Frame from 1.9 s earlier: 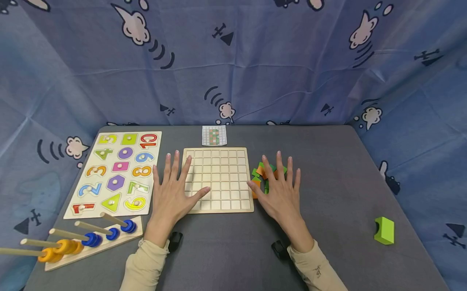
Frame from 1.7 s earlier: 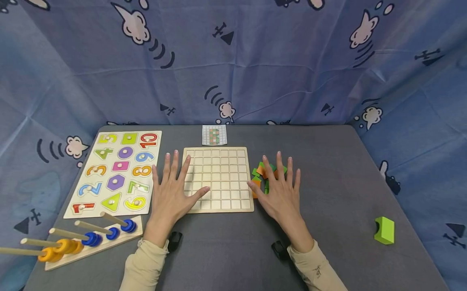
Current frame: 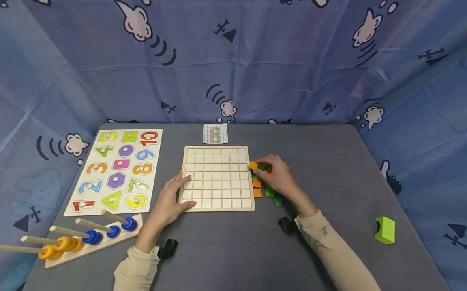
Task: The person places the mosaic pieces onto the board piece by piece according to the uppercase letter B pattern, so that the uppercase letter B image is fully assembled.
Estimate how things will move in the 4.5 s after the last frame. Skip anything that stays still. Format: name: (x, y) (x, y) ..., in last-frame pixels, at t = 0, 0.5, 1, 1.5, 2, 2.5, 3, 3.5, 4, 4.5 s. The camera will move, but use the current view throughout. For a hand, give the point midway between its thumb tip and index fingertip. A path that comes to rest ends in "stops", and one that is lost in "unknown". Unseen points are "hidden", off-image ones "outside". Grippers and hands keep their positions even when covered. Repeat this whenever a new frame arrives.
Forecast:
orange square tile: (253, 165) (224, 163) (209, 158) stops
light green square tile: hidden (263, 165) (263, 165) (263, 165) (263, 165) (263, 165) (254, 159) (227, 157) (218, 158) (217, 159)
right hand: (262, 167) (233, 163) (218, 158) (222, 157) (257, 160) (271, 166) (261, 161) (234, 158) (225, 158) (234, 158)

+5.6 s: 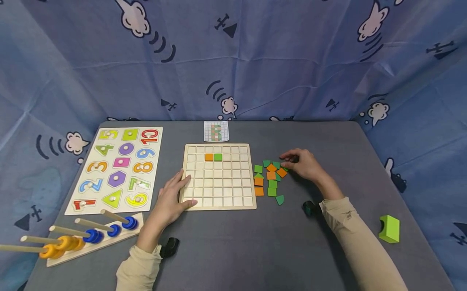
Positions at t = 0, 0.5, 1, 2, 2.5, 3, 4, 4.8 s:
dark green quarter-circle tile: (276, 164) (275, 165) (257, 156) (225, 157) stops
light green square tile: (258, 168) (258, 168) (258, 168) (258, 168) (258, 168) (258, 168) (256, 165) (222, 161)
right hand: (288, 161) (282, 162) (264, 154) (235, 157) (241, 158) (266, 158) (263, 165) (231, 159)

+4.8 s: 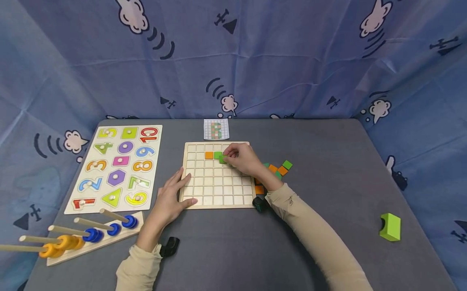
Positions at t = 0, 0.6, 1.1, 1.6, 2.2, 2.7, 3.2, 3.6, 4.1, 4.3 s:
light green square tile: (223, 159) (211, 161) stops
orange square tile: (273, 168) (273, 168) (273, 168) (273, 168) (273, 169) (273, 170) (269, 161) (249, 158) (229, 161) (227, 164)
right hand: (232, 157) (220, 160) (218, 161) (232, 160) (269, 163) (278, 173) (274, 163) (257, 156) (238, 159) (236, 160)

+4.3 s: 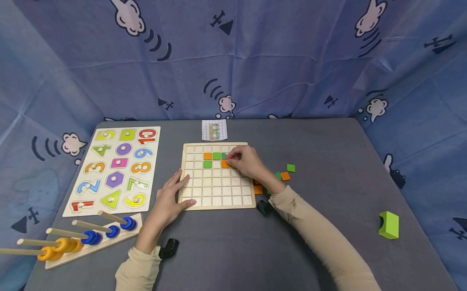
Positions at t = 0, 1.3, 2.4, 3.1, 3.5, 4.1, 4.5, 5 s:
orange square tile: hidden (260, 168) (257, 169) (235, 160) (211, 168) (207, 172) stops
right hand: (234, 161) (266, 168) (266, 171) (243, 159) (221, 166) (220, 171) (241, 173) (282, 166)

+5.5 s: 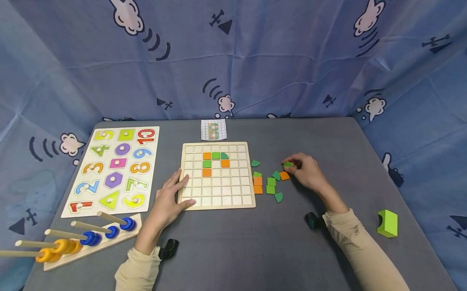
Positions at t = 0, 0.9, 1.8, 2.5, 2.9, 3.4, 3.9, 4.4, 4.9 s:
light green square tile: (288, 165) (230, 167) (216, 173) stops
dark green quarter-circle tile: (255, 163) (255, 163) (255, 163) (255, 163) (255, 163) (258, 169) (244, 166) (230, 169) (224, 172)
right hand: (291, 165) (239, 167) (223, 171) (248, 171) (259, 171) (264, 170) (253, 166) (237, 167) (233, 169)

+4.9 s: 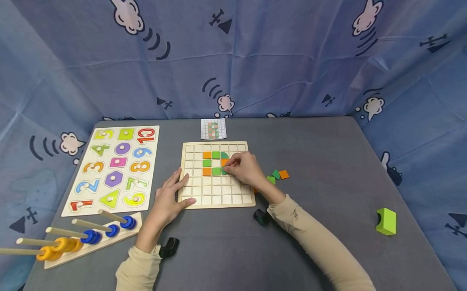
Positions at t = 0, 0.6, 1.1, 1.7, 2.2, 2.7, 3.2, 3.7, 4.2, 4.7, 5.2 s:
light green square tile: (271, 179) (271, 179) (271, 179) (271, 179) (271, 176) (268, 175) stops
light green square tile: (270, 188) (270, 188) (270, 188) (270, 188) (270, 188) (267, 181) (273, 172) (276, 171) (252, 166) (217, 180) (207, 180)
right hand: (233, 168) (233, 170) (239, 178) (270, 183) (277, 182) (277, 179) (279, 173) (283, 168) (261, 164) (227, 178) (215, 177)

